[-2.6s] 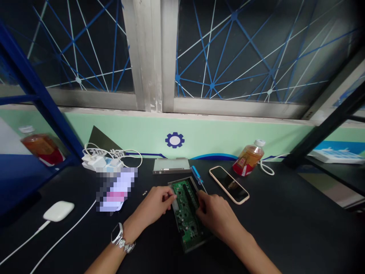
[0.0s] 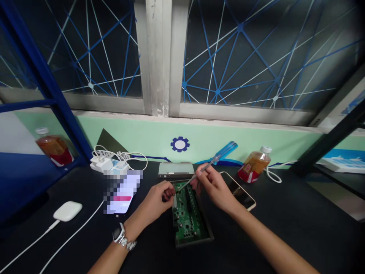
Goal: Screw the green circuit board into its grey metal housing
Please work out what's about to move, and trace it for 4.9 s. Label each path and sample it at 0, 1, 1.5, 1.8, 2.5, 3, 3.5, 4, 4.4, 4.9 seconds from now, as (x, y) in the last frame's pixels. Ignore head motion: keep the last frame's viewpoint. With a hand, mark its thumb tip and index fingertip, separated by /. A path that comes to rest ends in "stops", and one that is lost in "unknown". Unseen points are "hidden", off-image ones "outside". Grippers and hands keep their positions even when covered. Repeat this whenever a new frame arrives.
blue-handled screwdriver: (208, 165) (194, 165) (198, 163) (195, 165) (183, 154) (180, 159) stops
left hand: (173, 198)/(174, 197) (173, 199)/(174, 197) (175, 197)/(175, 200) (175, 197)/(176, 200) (177, 179)/(178, 179) (175, 181)/(177, 180) (178, 178)/(180, 177) (177, 178)/(181, 177) (180, 178)/(179, 178) (178, 177)/(182, 176)
right hand: (198, 172)/(198, 175) (187, 176)/(185, 180) (189, 174)/(189, 177) (187, 177)/(187, 179) (178, 162)/(180, 167) (175, 167)/(179, 172) (174, 168)/(178, 170) (176, 169)/(175, 171) (175, 169)/(180, 173) (175, 169)/(172, 168)

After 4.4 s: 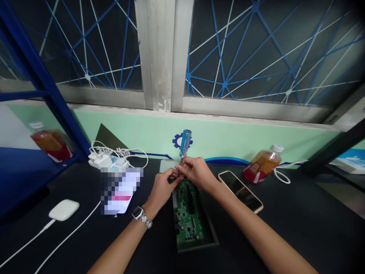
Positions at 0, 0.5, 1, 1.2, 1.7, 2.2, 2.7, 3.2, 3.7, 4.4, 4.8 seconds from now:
blue-handled screwdriver: (182, 158) (181, 159) (181, 157) (181, 157) (180, 157) (181, 157) (185, 157) (197, 151) (197, 154) stops
left hand: (183, 178)/(182, 177) (180, 176)/(185, 175) (182, 178)/(182, 177) (181, 177)/(184, 177) (175, 186)/(181, 178) (175, 188)/(180, 180) (176, 188)/(181, 179) (177, 189)/(181, 179) (179, 191)/(183, 180) (190, 206)/(188, 184) (195, 217)/(186, 194)
right hand: (178, 168)/(182, 173) (177, 168)/(174, 166) (177, 166)/(181, 172) (175, 167)/(183, 172) (177, 167)/(178, 170) (176, 168)/(180, 172) (179, 167)/(177, 174) (191, 161)/(190, 169) (192, 164)/(192, 172) (193, 165)/(193, 174) (191, 168)/(194, 174)

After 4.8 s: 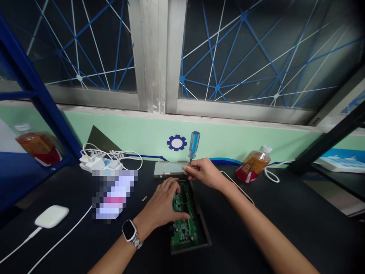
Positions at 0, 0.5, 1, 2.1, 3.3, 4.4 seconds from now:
left hand: (188, 219)/(180, 195) (189, 219)/(185, 187) stops
right hand: (184, 170)/(188, 176) (186, 168)/(187, 175) (186, 170)/(189, 176) (188, 170)/(189, 172) (187, 169)/(188, 169) (189, 170)/(187, 166)

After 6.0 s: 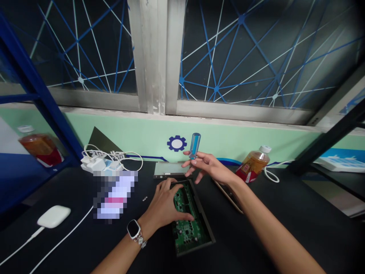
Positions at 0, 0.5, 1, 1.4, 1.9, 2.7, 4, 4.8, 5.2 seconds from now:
blue-handled screwdriver: (192, 158) (194, 159) (196, 159) (194, 160) (192, 159) (193, 157) (200, 157) (199, 156) (201, 153)
left hand: (193, 222)/(185, 187) (193, 221)/(185, 187) (193, 222)/(184, 187) (194, 222)/(185, 187) (193, 221)/(185, 188) (188, 208)/(182, 182) (164, 177)/(166, 177) (164, 177)/(164, 174) (168, 177)/(169, 176)
right hand: (194, 162)/(185, 154) (192, 160)/(191, 154) (191, 159)/(194, 154) (195, 162)/(187, 159) (196, 161)/(188, 158) (192, 158)/(198, 157) (199, 149)/(206, 151) (198, 151)/(204, 151) (199, 148)/(206, 148)

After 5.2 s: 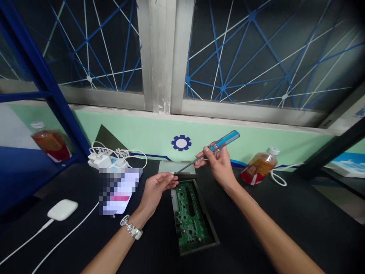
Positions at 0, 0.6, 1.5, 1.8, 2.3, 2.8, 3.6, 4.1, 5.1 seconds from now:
blue-handled screwdriver: (208, 153) (181, 154) (181, 157) stops
left hand: (173, 176)/(174, 175) (178, 182)/(180, 182) (180, 181)/(180, 177) (180, 179)/(181, 178) (182, 180)/(180, 174) (179, 178)/(182, 178) (180, 179)/(181, 178) (181, 180)/(183, 176) (179, 179)/(183, 176)
right hand: (206, 148)/(212, 149) (177, 158)/(182, 154) (176, 161)/(179, 159) (176, 166)/(178, 164) (177, 167)/(177, 168) (176, 167)/(175, 164) (174, 166)/(181, 166) (175, 167)/(180, 168) (180, 161)/(175, 160)

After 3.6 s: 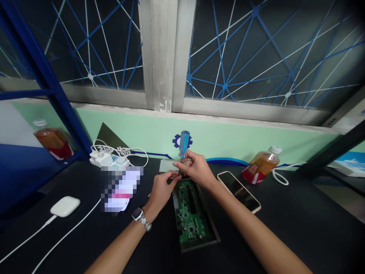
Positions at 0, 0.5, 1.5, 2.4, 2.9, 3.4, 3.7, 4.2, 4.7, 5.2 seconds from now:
grey metal housing with green circuit board: (193, 213) (193, 213) (193, 213) (193, 213) (193, 213) (193, 214) (195, 222) (191, 226) (181, 218) (181, 218)
blue-handled screwdriver: (182, 156) (182, 156) (181, 155) (182, 156) (181, 156) (199, 149) (248, 174) (249, 189) (233, 192) (217, 184)
left hand: (181, 177)/(182, 176) (182, 178)/(184, 174) (180, 177)/(184, 174) (181, 177)/(184, 176) (173, 181)/(179, 183) (173, 183)/(175, 185) (197, 206)/(199, 189) (197, 200)/(196, 197) (165, 185)/(160, 191) (148, 195)/(149, 196)
right hand: (176, 164)/(182, 164) (176, 165)/(181, 166) (181, 159)/(176, 158) (175, 158)/(184, 158) (178, 159)/(184, 164) (199, 148)/(195, 149) (256, 163)/(244, 167) (255, 178)/(245, 182) (232, 185)/(229, 187) (217, 180)/(215, 183)

